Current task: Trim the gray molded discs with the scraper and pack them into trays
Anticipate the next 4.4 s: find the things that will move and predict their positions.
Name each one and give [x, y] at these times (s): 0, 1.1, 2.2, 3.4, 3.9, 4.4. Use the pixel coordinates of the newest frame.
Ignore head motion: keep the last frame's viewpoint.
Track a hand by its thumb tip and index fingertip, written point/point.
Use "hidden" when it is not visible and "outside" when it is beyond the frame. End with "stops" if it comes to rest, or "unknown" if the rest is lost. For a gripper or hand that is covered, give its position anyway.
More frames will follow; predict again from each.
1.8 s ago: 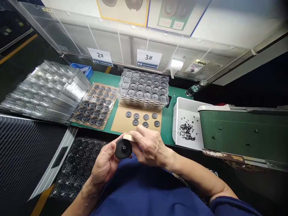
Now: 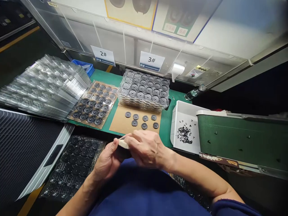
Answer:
gray molded disc: [123, 151] [116, 139] [113, 146] [120, 142] [113, 142] [105, 143]
left hand: [117, 138]/[128, 136] [108, 135]/[117, 129] [102, 142]/[112, 131] [109, 143]/[123, 132] [107, 141]/[118, 148] [93, 143]/[110, 132]
right hand: [133, 145]/[131, 144] [129, 141]/[132, 146] [126, 148]/[126, 150] unknown

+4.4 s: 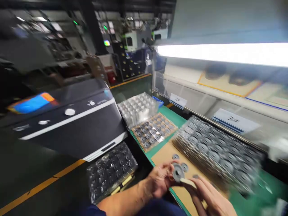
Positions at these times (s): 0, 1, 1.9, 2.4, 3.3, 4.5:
cream-colored scraper: [188, 183] [181, 180] [182, 179] [185, 181] [188, 185] [192, 185]
gray molded disc: [178, 173] [182, 188] [180, 187] [181, 173] [179, 173] [185, 188]
left hand: [174, 166]/[180, 166] [181, 173]/[188, 184] [177, 171]/[182, 178] [177, 175]/[176, 160] [182, 183]/[174, 159] [181, 180]/[183, 171]
right hand: [192, 188]/[186, 182] [189, 185]/[181, 179] [190, 185]/[188, 184] [188, 187]/[189, 192] [189, 189]/[194, 200] [198, 196]/[202, 203]

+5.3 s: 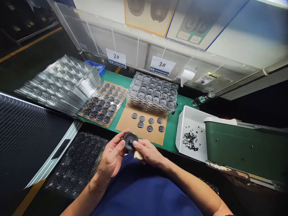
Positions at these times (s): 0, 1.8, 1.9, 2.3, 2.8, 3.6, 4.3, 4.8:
cream-colored scraper: [138, 155] [131, 138] [132, 138] [132, 138] [130, 135] [158, 143] [133, 130] [128, 145]
gray molded disc: [135, 116] [135, 116] [135, 116] [135, 116] [135, 116] [141, 129] [125, 138] [118, 140]
right hand: [134, 143]/[134, 153] [131, 136]/[133, 137] [131, 135]/[133, 137] [131, 135]/[133, 137] [128, 135]/[130, 134] [158, 143]/[157, 144] [134, 128]/[132, 131] [130, 145]/[132, 146]

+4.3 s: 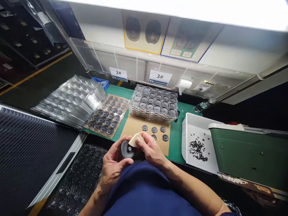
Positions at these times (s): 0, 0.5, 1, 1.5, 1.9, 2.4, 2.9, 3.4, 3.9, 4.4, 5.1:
cream-colored scraper: [135, 140] [130, 156] [137, 157] [138, 152] [133, 151] [133, 150] [128, 151] [132, 141] [129, 139] [123, 147] [126, 140]
gray molded disc: [128, 149] [121, 151] [128, 155] [128, 155] [131, 158] [126, 148] [129, 158] [128, 147] [126, 148] [119, 143] [120, 147]
left hand: [132, 159]/[125, 138] [115, 159]/[118, 139] [120, 148]/[128, 143] [120, 147]/[128, 143] [127, 147]/[136, 151] [117, 144]/[124, 137] [125, 144]/[132, 152] [120, 140]/[128, 138] [118, 141]/[126, 139] [113, 149]/[111, 134] [112, 150]/[116, 137]
right hand: [136, 139]/[134, 142] [132, 155]/[134, 156] [138, 156]/[140, 157] [139, 153]/[143, 156] [140, 151]/[141, 154] [134, 150]/[140, 153] [134, 150]/[133, 149] [134, 144]/[138, 145] [131, 143]/[135, 145] [124, 150]/[131, 152] [126, 146]/[134, 148]

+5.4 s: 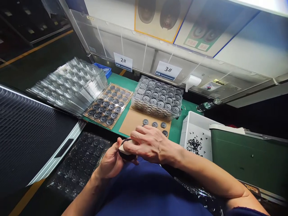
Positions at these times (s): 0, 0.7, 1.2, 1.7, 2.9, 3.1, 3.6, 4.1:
cream-colored scraper: [123, 149] [129, 139] [122, 145] [130, 143] [144, 141] [146, 140] [145, 142] [139, 145]
gray molded disc: [128, 152] [124, 143] [126, 152] [120, 142] [127, 143] [126, 146] [123, 137] [115, 144]
left hand: [122, 138]/[135, 141] [115, 141]/[124, 130] [120, 140]/[130, 139] [117, 150]/[114, 133] [129, 142]/[127, 129] [133, 140]/[132, 132] [111, 132]/[120, 127] [113, 142]/[112, 136]
right hand: [130, 149]/[130, 146] [131, 142]/[137, 143] [130, 145]/[131, 144] [131, 146]/[138, 149] [144, 143]/[144, 147] [147, 142]/[147, 146] [145, 143]/[147, 148] [140, 146]/[144, 151]

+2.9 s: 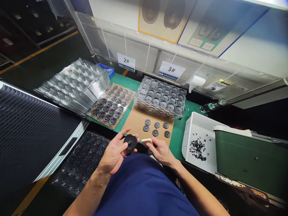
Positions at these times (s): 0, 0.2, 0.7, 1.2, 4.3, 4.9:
cream-colored scraper: [146, 142] [149, 141] [147, 142] [142, 145] [130, 138] [169, 152]
gray molded disc: [130, 143] [129, 146] [126, 137] [118, 144] hidden hidden
left hand: [132, 142]/[130, 129] [137, 140]/[135, 132] [114, 132]/[123, 127] [117, 141]/[116, 136] [121, 143]/[120, 142] [150, 125]/[148, 125]
right hand: [147, 144]/[147, 147] [150, 142]/[149, 146] [148, 143]/[149, 148] [142, 146]/[146, 151] [128, 138]/[129, 137] [169, 151]/[171, 154]

